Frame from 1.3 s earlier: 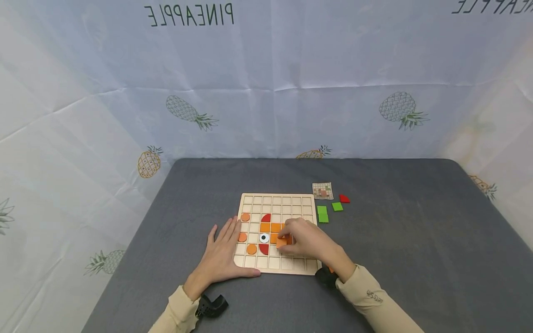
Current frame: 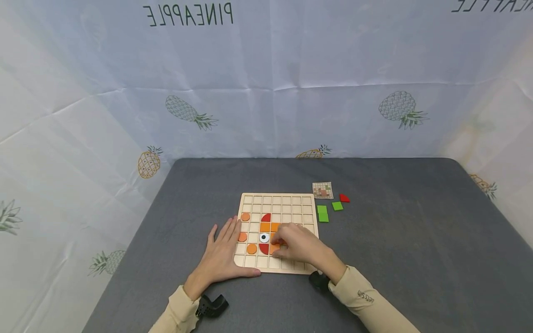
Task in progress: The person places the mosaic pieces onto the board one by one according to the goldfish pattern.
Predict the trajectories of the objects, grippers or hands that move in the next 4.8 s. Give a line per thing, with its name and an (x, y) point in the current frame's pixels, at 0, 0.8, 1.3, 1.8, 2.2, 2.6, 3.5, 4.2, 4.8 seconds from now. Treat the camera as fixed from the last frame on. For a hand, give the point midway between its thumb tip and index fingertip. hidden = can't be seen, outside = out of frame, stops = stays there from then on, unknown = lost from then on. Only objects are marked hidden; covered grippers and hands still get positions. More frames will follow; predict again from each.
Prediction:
orange square tile: (333, 266) (333, 266) (333, 266) (333, 266) (333, 266) (333, 263) (330, 248) (306, 240) (290, 245)
right hand: (273, 254) (280, 249) (309, 244) (320, 253) (326, 265) (330, 273) (326, 254) (304, 246) (289, 251)

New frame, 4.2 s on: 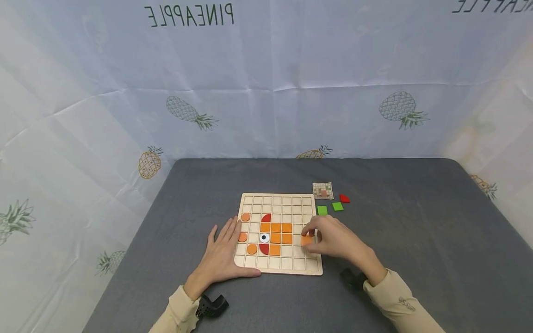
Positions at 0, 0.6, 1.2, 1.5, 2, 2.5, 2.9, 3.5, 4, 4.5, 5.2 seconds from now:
orange square tile: (306, 240) (290, 245) (288, 249) stops
red quarter-circle tile: (344, 199) (344, 199) (344, 199) (344, 199) (344, 199) (344, 199) (344, 199) (345, 199) (349, 203) (350, 207) (347, 208)
right hand: (304, 246) (289, 251) (284, 254) (283, 255) (286, 252) (305, 224) (323, 208) (339, 202) (346, 207) (350, 212) (344, 213)

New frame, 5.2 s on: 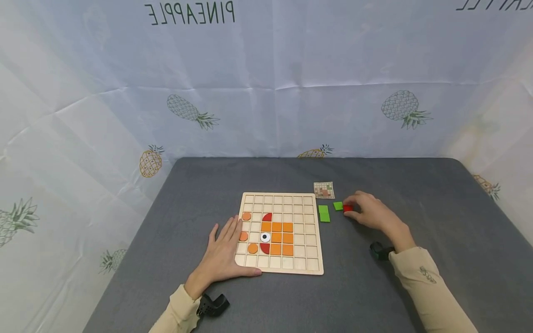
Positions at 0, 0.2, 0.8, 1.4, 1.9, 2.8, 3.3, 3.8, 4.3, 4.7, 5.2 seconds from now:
red quarter-circle tile: (348, 208) (341, 209) (318, 221) (304, 236) (300, 248) stops
right hand: (346, 213) (339, 214) (316, 227) (302, 243) (296, 256) (295, 257) (295, 255) (295, 254) (312, 231) (320, 224) (322, 224)

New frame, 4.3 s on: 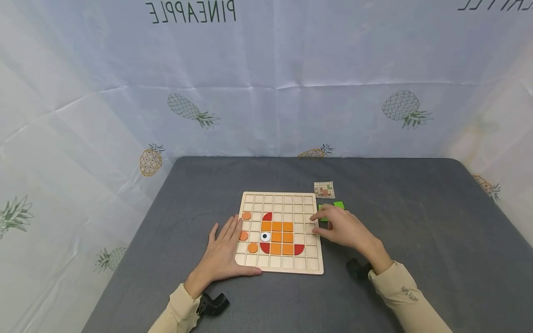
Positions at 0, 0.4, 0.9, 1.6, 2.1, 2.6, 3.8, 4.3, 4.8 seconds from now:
green square tile: (324, 219) (324, 219) (325, 219) (325, 220) (323, 217) (314, 216) (300, 217) stops
right hand: (312, 230) (320, 224) (322, 224) (322, 225) (321, 222) (311, 220) (296, 222) stops

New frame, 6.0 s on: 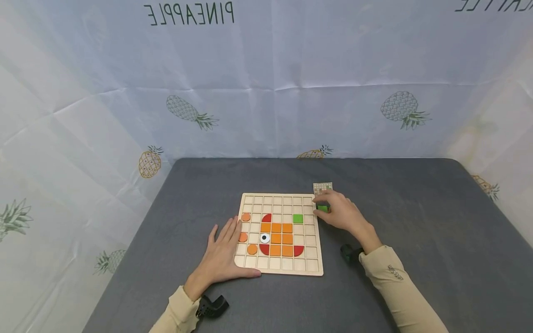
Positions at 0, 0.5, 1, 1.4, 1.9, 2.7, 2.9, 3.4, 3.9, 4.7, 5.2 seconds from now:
green square tile: (338, 207) (338, 207) (339, 207) (338, 208) (330, 208) (312, 213) (310, 215) stops
right hand: (314, 209) (330, 209) (335, 210) (335, 211) (325, 211) (306, 219) (304, 220) (304, 221) (305, 221) (304, 219) (318, 210)

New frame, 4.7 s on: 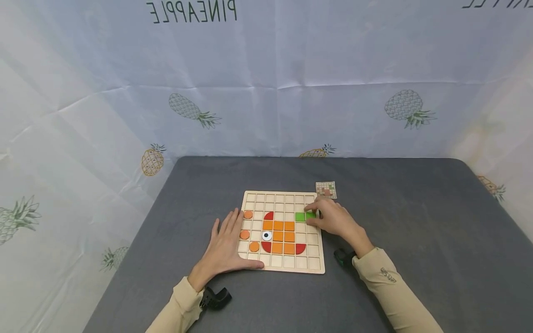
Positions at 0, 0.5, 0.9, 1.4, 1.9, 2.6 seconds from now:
green square tile: (325, 209) (325, 209) (325, 210) (320, 204) (303, 202) hidden
right hand: (306, 219) (320, 210) (322, 212) (318, 208) (300, 207) unknown

